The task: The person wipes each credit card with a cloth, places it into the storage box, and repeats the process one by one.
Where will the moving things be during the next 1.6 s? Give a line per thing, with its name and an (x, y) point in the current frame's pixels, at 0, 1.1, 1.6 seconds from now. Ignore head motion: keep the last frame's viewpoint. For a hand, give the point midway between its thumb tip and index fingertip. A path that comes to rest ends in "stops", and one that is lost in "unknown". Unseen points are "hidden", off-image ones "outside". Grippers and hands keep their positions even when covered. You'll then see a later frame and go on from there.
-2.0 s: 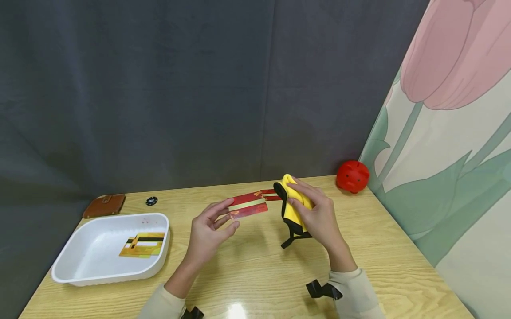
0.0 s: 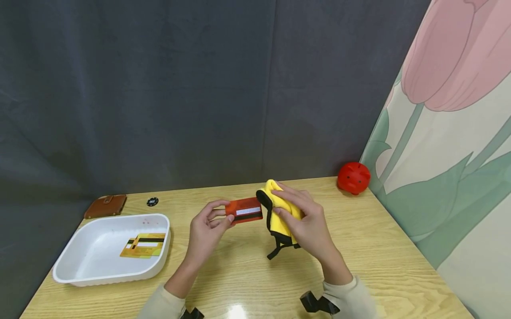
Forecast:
yellow cloth with black trim: (279, 214) (269, 217) (288, 211)
right hand: (279, 203) (269, 208) (288, 199)

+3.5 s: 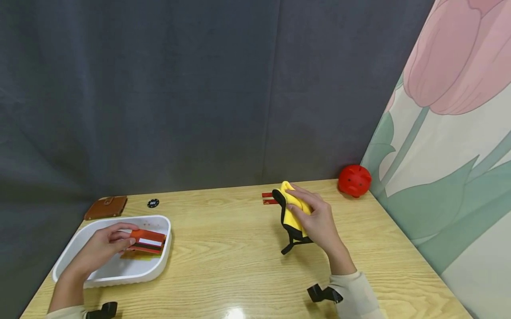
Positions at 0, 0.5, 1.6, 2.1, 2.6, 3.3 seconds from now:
yellow cloth with black trim: (294, 212) (292, 213) (292, 213) (292, 213) (292, 213) (305, 208)
left hand: (143, 234) (146, 233) (145, 234) (146, 235) (142, 233) (225, 203)
right hand: (293, 199) (292, 200) (291, 200) (291, 200) (292, 201) (306, 196)

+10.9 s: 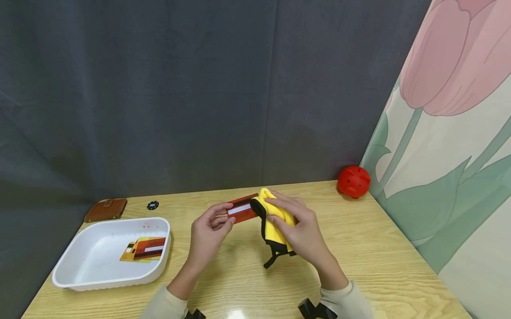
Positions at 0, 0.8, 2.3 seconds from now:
yellow cloth with black trim: (274, 221) (260, 225) (293, 214)
red credit card with gold stripe: (244, 209) (239, 215) (205, 202)
left hand: (240, 213) (247, 216) (198, 202)
right hand: (273, 211) (259, 219) (293, 202)

